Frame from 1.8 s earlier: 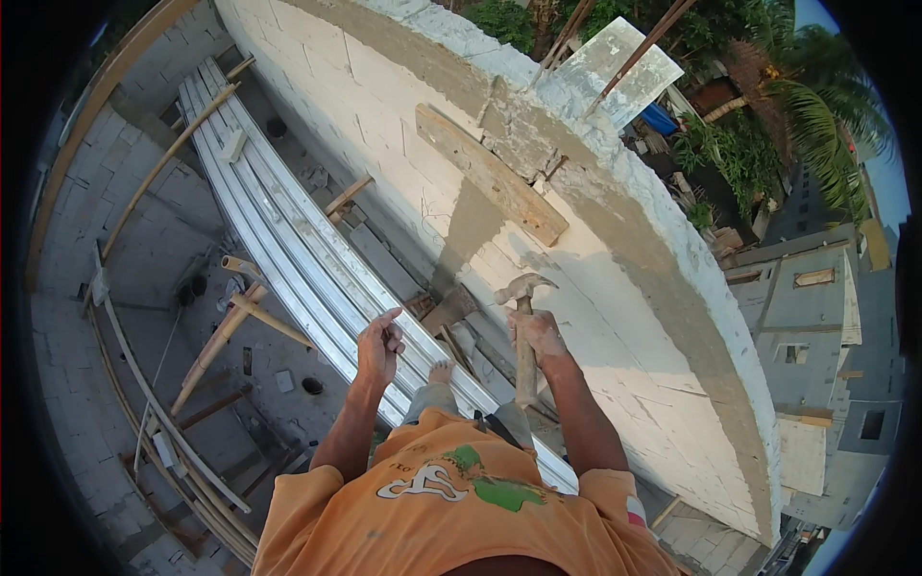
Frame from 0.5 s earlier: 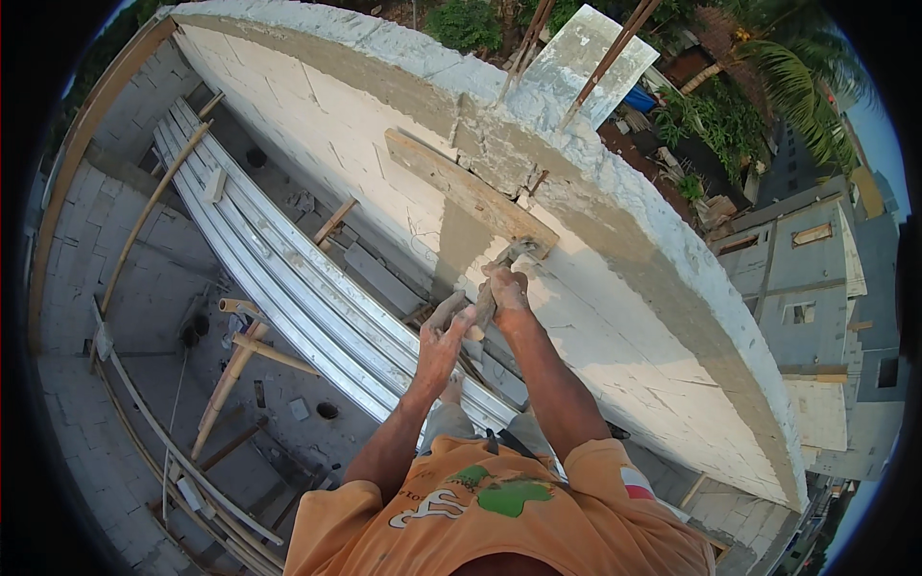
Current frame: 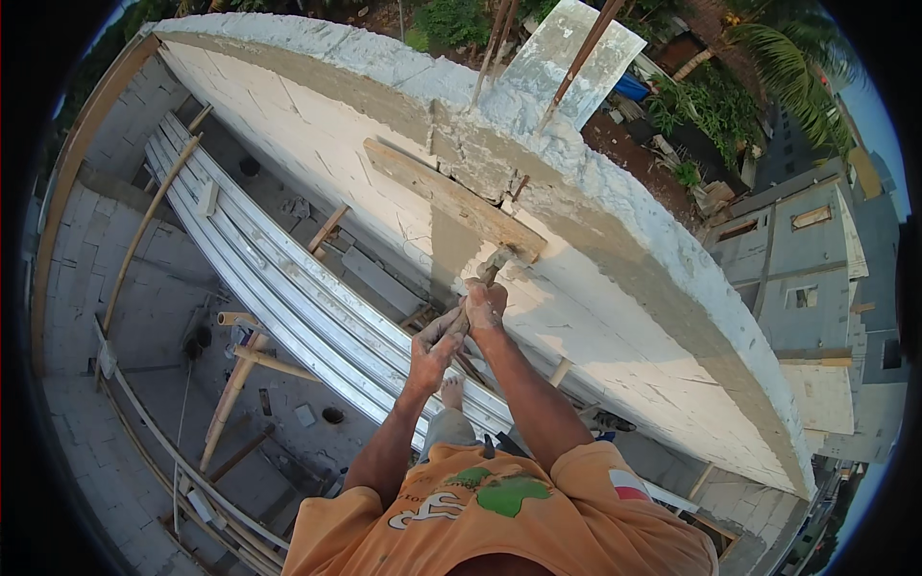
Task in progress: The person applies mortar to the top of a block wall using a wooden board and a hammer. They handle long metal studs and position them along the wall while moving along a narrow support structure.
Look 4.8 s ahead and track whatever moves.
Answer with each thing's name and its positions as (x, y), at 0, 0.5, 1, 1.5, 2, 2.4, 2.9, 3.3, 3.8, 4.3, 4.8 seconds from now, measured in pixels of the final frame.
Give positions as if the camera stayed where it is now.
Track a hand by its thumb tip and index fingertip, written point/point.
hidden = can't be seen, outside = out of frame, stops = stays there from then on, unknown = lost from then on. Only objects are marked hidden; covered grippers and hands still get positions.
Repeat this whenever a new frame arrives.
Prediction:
left hand: (458, 333)/(460, 310) (450, 335)/(453, 312) (459, 348)/(449, 320) (453, 343)/(446, 316) (458, 349)/(452, 320) (456, 348)/(450, 319) (460, 350)/(462, 330) (455, 348)/(463, 332) (459, 342)/(452, 336) stops
right hand: (469, 281)/(468, 292) (462, 278)/(468, 289) (461, 282)/(467, 290) (461, 282)/(466, 287) (461, 286)/(466, 292) (455, 286)/(461, 292) (457, 285)/(460, 293) (455, 288)/(465, 295) (451, 284)/(467, 291) (437, 283)/(453, 286) (451, 289)/(464, 297)

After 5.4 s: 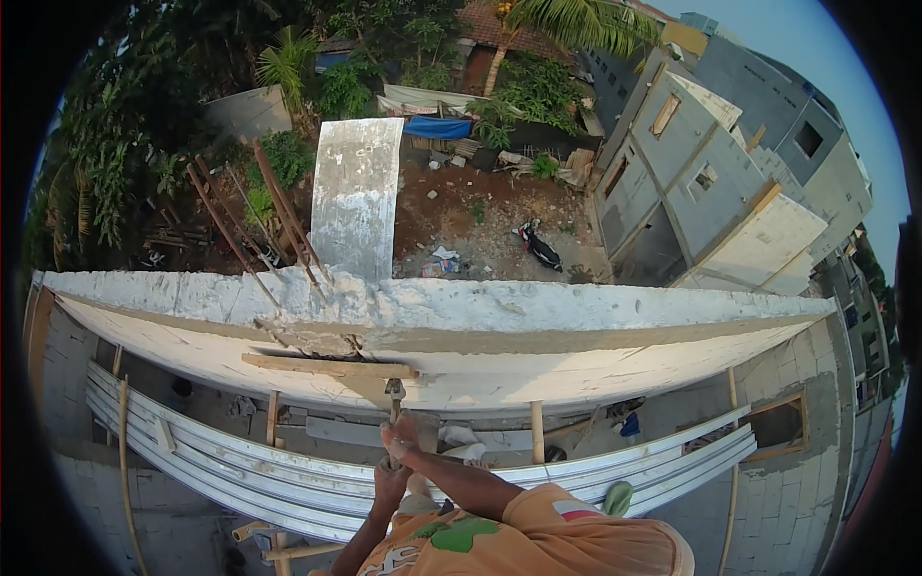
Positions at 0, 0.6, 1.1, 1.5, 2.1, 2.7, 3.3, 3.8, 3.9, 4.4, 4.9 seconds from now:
claw hammer with wooden handle: (395, 413) (395, 425) (386, 425) (370, 419) (357, 415) (357, 415) (356, 424) (357, 460) (360, 460) (392, 459) (402, 462)
left hand: (413, 464)/(408, 461) (430, 471)/(424, 468) (424, 476)/(410, 468) (385, 483)/(378, 472) (356, 475)/(349, 465) (355, 476)/(350, 466) (358, 476)/(352, 466) (372, 500)/(369, 495) (377, 499)/(374, 490) (396, 491)/(399, 491) (392, 469)/(379, 457)
right hand: (382, 424)/(396, 422) (381, 434)/(389, 439) (372, 433)/(376, 432) (352, 423)/(360, 429) (338, 418)/(345, 427) (354, 413)/(353, 416) (395, 381)/(392, 382) (406, 432)/(405, 439) (395, 444)/(393, 455) (383, 446)/(381, 452) (391, 456)/(392, 462)

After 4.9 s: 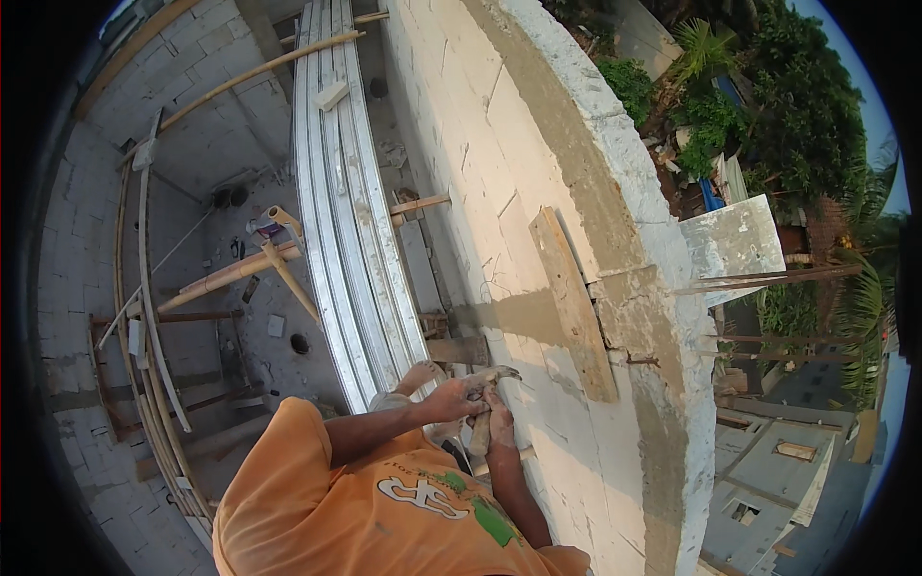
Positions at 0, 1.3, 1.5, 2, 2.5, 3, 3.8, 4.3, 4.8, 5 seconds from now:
claw hammer with wooden handle: (486, 403) (499, 382) (495, 396) (551, 405) (572, 419) (563, 371) (551, 349) (538, 347) (547, 359) (549, 359)
short wooden board: (573, 304) (573, 304) (573, 304) (573, 304) (573, 304) (571, 306) (566, 309) (566, 309) (556, 317) (559, 316)
left hand: (484, 405)/(488, 385) (468, 293)/(483, 280) (480, 260)/(493, 247) (512, 224)/(498, 242) (547, 245)/(552, 230) (542, 255)/(560, 237) (533, 257)/(553, 247) (535, 257)/(551, 244) (520, 274)/(528, 261) (523, 268)/(528, 255)
right hand: (488, 391)/(479, 392) (489, 398)/(517, 368) (480, 413)/(507, 394) (521, 421)/(567, 402) (539, 419)/(556, 412) (541, 348)/(548, 352) (537, 329)/(533, 337) (517, 336)/(520, 342) (492, 375)/(489, 383) (503, 375)/(498, 380)

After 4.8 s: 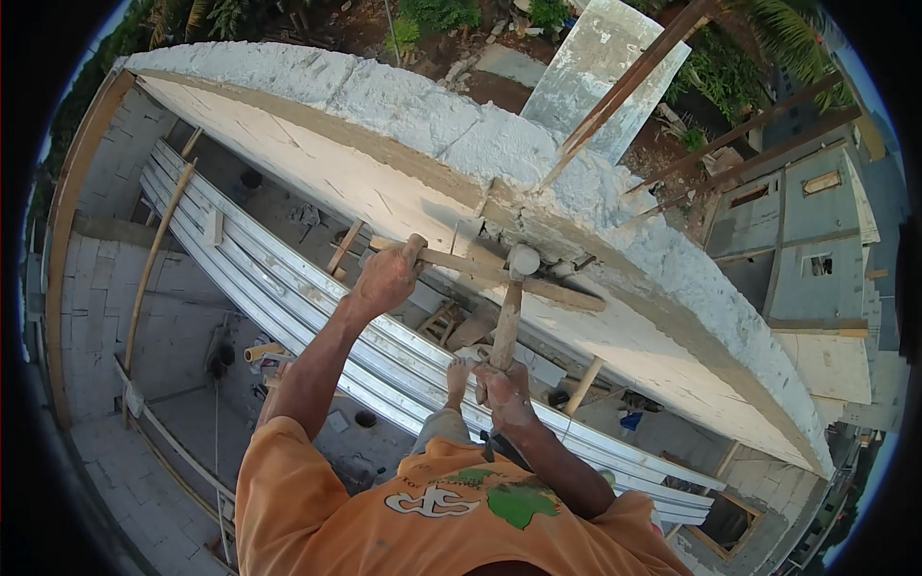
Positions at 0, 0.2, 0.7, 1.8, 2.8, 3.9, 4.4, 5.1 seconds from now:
claw hammer with wooden handle: (510, 314) (513, 312) (532, 322) (560, 334) (587, 422) (550, 386) (550, 376) (534, 389)
short wooden board: (487, 272) (489, 269) (488, 271) (487, 289) (434, 343) (496, 358) (512, 379) (514, 394)
left hand: (423, 265)/(420, 249) (422, 258)/(417, 243) (416, 258)/(417, 240) (415, 287)/(414, 267) (379, 356)/(377, 341) (491, 380)/(501, 358) (456, 382)/(477, 358) (414, 352)/(430, 347)
right hand: (471, 367)/(476, 375) (483, 358)/(484, 364) (495, 364)/(495, 369) (533, 382)/(535, 399) (576, 460)/(584, 453) (524, 396)/(529, 378) (539, 393)/(547, 381) (525, 411)/(540, 390)

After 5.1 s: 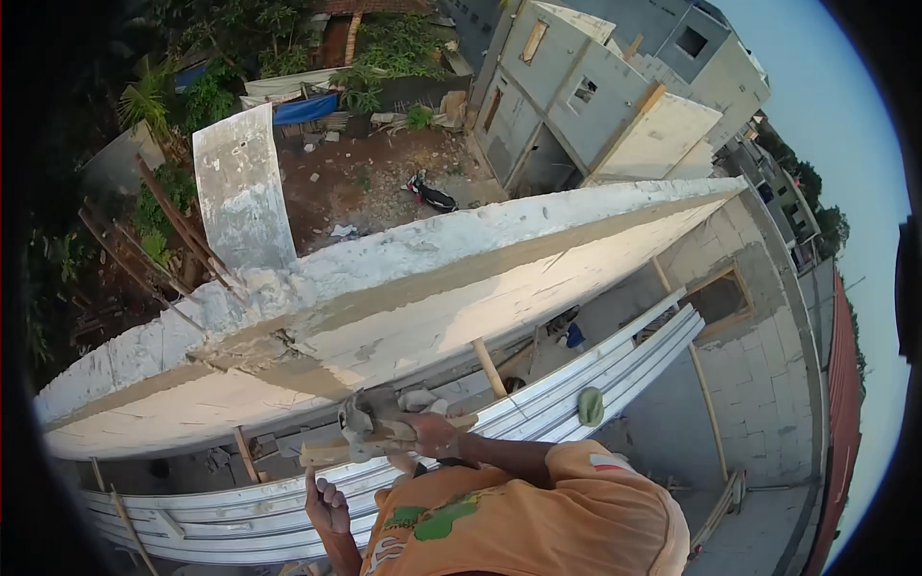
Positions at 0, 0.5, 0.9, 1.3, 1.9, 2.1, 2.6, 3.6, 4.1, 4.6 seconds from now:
claw hammer with wooden handle: (386, 428) (438, 410) (459, 399) (498, 391) (452, 407) (429, 425) (435, 404) (497, 372) (515, 372) (540, 364)
short wooden board: (382, 444) (399, 423) (414, 413) (434, 398) (432, 386) (449, 393) (407, 395) (418, 394) (421, 396) (456, 364)
left hand: (305, 480)/(310, 467) (320, 411)/(327, 419) (331, 389)/(346, 395) (362, 378)/(373, 359) (438, 412)/(403, 387) (413, 431)/(393, 407) (384, 399)/(371, 386) (414, 398)/(409, 389) (417, 406)/(416, 397) (449, 375)/(446, 364)
right hand: (396, 447)/(395, 423) (439, 436)/(441, 410) (457, 425)/(457, 400) (475, 415)/(473, 407) (470, 412)/(468, 388) (464, 423)/(459, 399) (464, 436)/(461, 406) (489, 396)/(499, 382) (508, 395)/(516, 386) (532, 378)/(541, 379)

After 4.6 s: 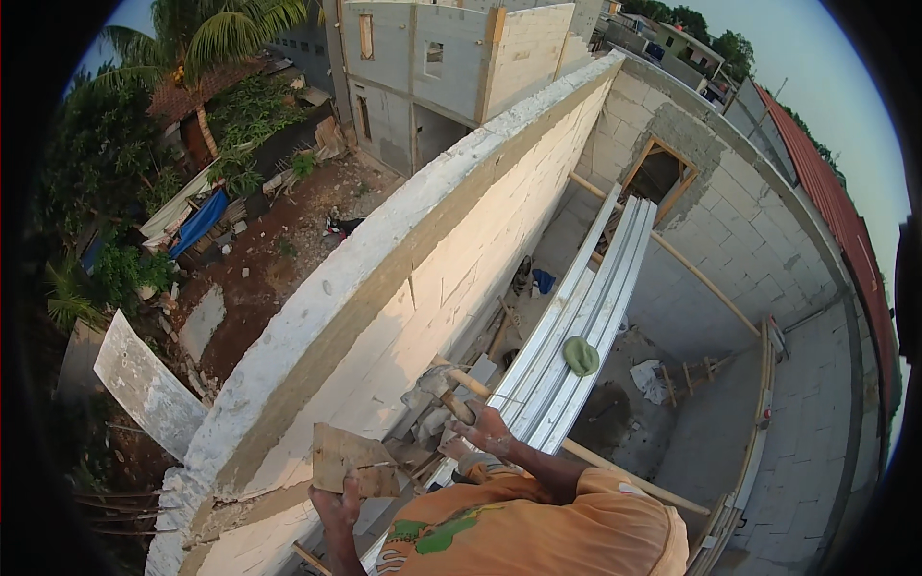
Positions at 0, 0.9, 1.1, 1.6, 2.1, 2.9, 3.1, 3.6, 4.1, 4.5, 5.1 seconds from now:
claw hammer with wooden handle: (452, 403) (501, 380) (513, 384) (510, 402) (539, 455) (569, 486) (576, 472) (589, 474) (585, 476) (593, 452) (619, 382)
short wooden board: (353, 462) (318, 413) (315, 411) (321, 402) (317, 399) (341, 374) (360, 328) (375, 288) (362, 294) (352, 312) (351, 321)
left hand: (351, 477)/(345, 466) (288, 424)/(260, 407) (286, 426)/(259, 407) (297, 416)/(277, 396) (287, 408)/(278, 395) (304, 373)/(283, 355) (318, 313)/(297, 301) (325, 257)/(313, 262) (307, 269)/(295, 270) (292, 284)/(274, 284) (287, 297)/(279, 297)
right hand: (449, 424)/(464, 414) (503, 402)/(517, 398) (508, 402)/(522, 400) (503, 421)/(518, 419) (530, 469)/(542, 474) (556, 494)/(563, 499) (566, 482)/(570, 490) (578, 480)/(583, 487) (572, 483)/(579, 492) (584, 456)/(589, 464) (613, 389)/(616, 397)

